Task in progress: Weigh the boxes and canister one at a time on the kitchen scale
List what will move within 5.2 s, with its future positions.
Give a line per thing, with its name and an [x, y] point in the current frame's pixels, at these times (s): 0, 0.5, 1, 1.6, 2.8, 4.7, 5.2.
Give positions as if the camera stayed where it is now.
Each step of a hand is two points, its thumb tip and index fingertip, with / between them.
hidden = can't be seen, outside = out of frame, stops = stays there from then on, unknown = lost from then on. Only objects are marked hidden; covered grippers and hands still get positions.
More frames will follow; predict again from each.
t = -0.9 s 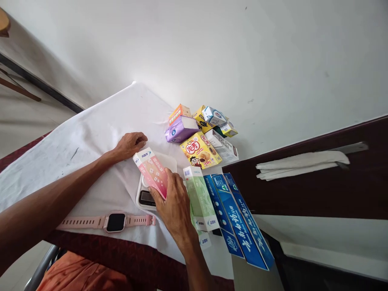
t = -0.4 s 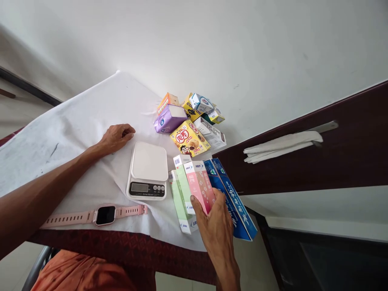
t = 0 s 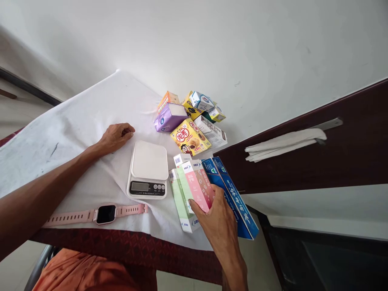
pink toothpaste box: [198, 187] [200, 187] [180, 176] [139, 169] [146, 174] [98, 114] [103, 107]
right hand: [194, 198]/[207, 186] [195, 194]/[216, 181] [179, 184]/[188, 169] [138, 181]/[149, 162] [145, 181]/[152, 165] [103, 102]/[82, 127] [106, 96]/[89, 119]

